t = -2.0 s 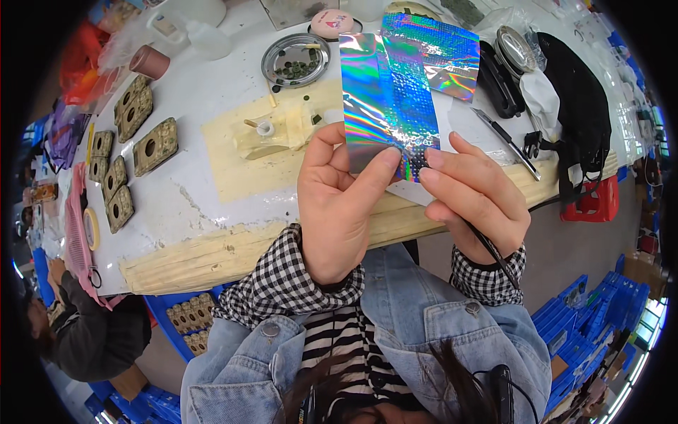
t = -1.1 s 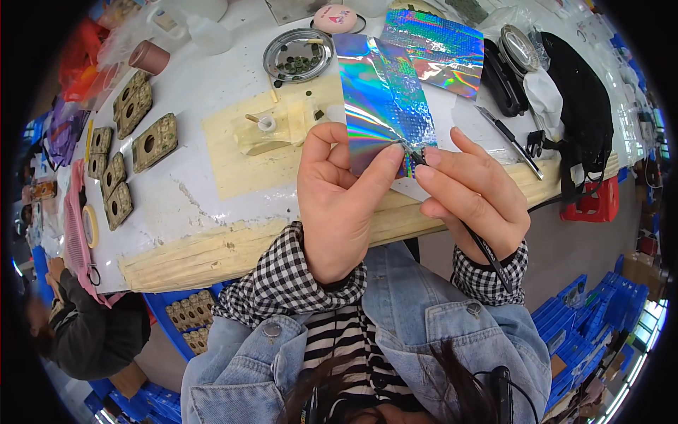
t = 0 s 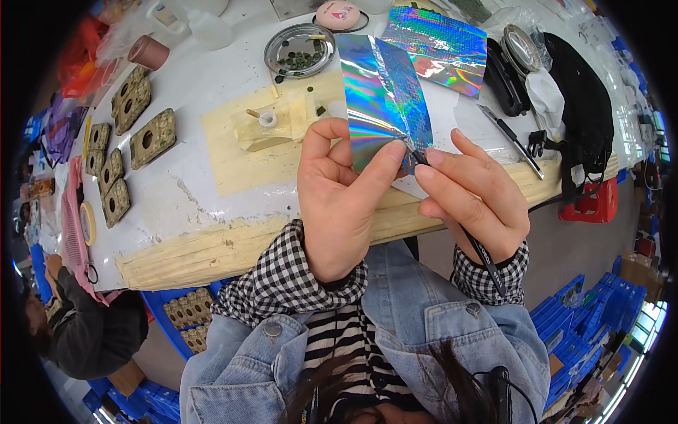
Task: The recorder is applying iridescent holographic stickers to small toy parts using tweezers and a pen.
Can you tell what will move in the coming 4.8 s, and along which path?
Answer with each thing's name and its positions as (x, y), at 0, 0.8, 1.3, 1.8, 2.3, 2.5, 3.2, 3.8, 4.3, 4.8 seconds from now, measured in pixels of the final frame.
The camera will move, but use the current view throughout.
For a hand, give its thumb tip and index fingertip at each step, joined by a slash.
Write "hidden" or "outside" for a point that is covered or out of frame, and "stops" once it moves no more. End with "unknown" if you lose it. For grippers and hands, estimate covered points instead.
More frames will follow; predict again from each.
holographic sticker sheet: (386, 102) (386, 104) (385, 106) (389, 107) (384, 106) (383, 106) (384, 105) (389, 117) stops
black tweezers: (458, 219) (456, 219) (453, 219) (477, 222) (486, 192) (486, 189) (496, 188) (509, 159) (509, 160) (498, 177)
left hand: (393, 147)/(363, 126) (394, 146)/(364, 123) (390, 146)/(360, 122) (390, 145)/(359, 122) (378, 145)/(356, 116) (378, 145)/(356, 116) (390, 146)/(356, 116) (386, 144)/(360, 113) stops
right hand: (414, 204)/(418, 168) (413, 201)/(418, 165) (412, 201)/(415, 168) (431, 202)/(441, 169) (458, 172)/(457, 150) (456, 171)/(457, 149) (468, 169)/(469, 145) (475, 152)/(476, 135) (477, 150)/(477, 134) (472, 160)/(471, 152)

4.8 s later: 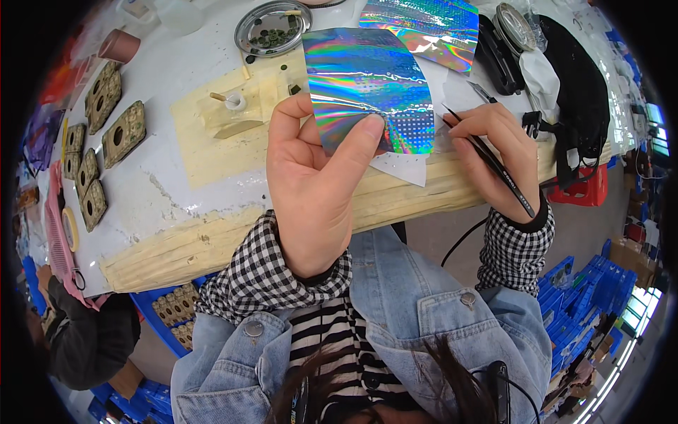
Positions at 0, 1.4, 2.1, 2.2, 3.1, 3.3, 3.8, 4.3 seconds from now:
holographic sticker sheet: (369, 90) (370, 63) (364, 82) stops
black tweezers: (492, 159) (485, 203) (469, 209) (468, 210) (453, 203) (453, 203) (468, 198) (460, 200)
left hand: (363, 124)/(339, 85) (386, 131)/(374, 99) (385, 131)/(343, 89) (384, 131)/(343, 89) (384, 130)/(343, 91) (383, 129)/(344, 93) (384, 131)/(343, 94) (379, 124)/(344, 95)
right hand: (463, 140)/(462, 131) (426, 192)/(445, 140) (411, 186)/(416, 148) (410, 185)/(416, 149) (404, 181)/(409, 146) (405, 180)/(407, 147) (420, 184)/(416, 142) (414, 184)/(413, 145)

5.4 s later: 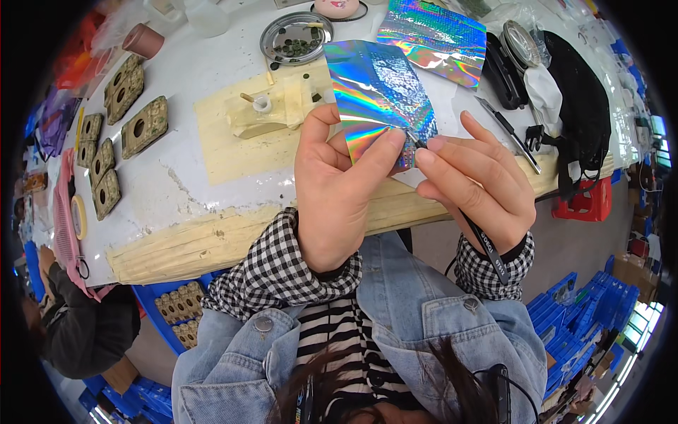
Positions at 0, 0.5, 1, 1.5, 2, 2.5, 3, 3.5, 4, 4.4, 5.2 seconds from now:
black tweezers: (459, 207) (458, 208) (458, 208) (459, 207) (494, 182) (487, 170) (524, 168) (462, 205) stops

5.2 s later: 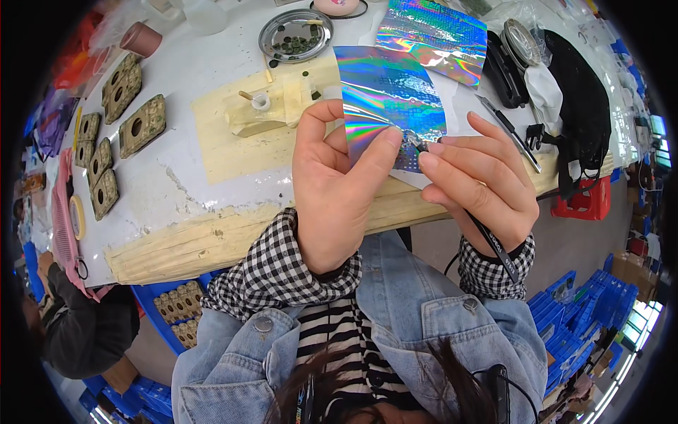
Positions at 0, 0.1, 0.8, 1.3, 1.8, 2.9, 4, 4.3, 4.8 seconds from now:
black tweezers: (465, 208) (467, 208) (475, 204) (467, 206) (466, 206) (491, 176) (486, 183) (497, 179) (517, 204)
left hand: (391, 133)/(360, 105) (389, 134)/(359, 106) (394, 135)/(361, 106) (392, 134)/(363, 107) (392, 132)/(363, 106) (376, 130)/(359, 102) (378, 132)/(363, 101) (379, 132)/(363, 102) (401, 138)/(382, 103)
right hand: (423, 195)/(423, 159) (424, 196)/(424, 157) (432, 193)/(431, 153) (423, 194)/(424, 158) (422, 194)/(422, 159) (461, 158)/(458, 133) (457, 161)/(459, 147) (463, 158)/(469, 149) (472, 188)/(492, 146)

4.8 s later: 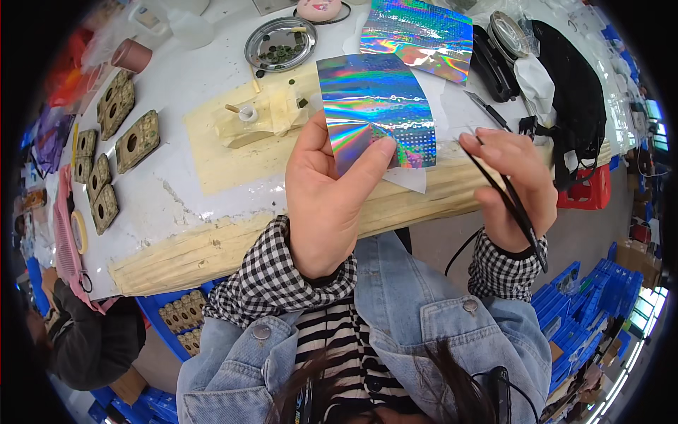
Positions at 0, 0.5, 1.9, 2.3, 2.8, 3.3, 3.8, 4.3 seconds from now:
black tweezers: (510, 200) (471, 206) (463, 209) (459, 211) (460, 209) (449, 213) (449, 213) (498, 181)
left hand: (388, 140)/(368, 106) (388, 142)/(370, 108) (386, 142)/(346, 106) (382, 140)/(348, 107) unknown
right hand: (463, 187)/(480, 142) (420, 192)/(427, 156) (411, 193)/(415, 158) (411, 197)/(416, 162) (410, 193)/(412, 159) (410, 195)/(410, 161) (409, 195)/(410, 164) (462, 161)/(465, 134)

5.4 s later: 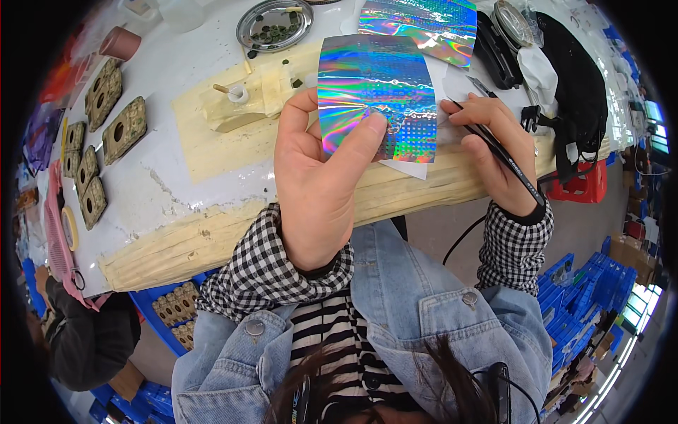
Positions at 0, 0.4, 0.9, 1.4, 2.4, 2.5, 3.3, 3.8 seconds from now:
black tweezers: (500, 151) (503, 148) (480, 165) (509, 167) (488, 207) (487, 208) (473, 206) (485, 193)
right hand: (459, 138)/(461, 116) (465, 138)/(463, 113) (444, 169)/(450, 126) (471, 167)/(473, 115) (426, 189)/(445, 141) (424, 186)/(442, 145) (415, 180)/(425, 147) (426, 176)/(430, 143)

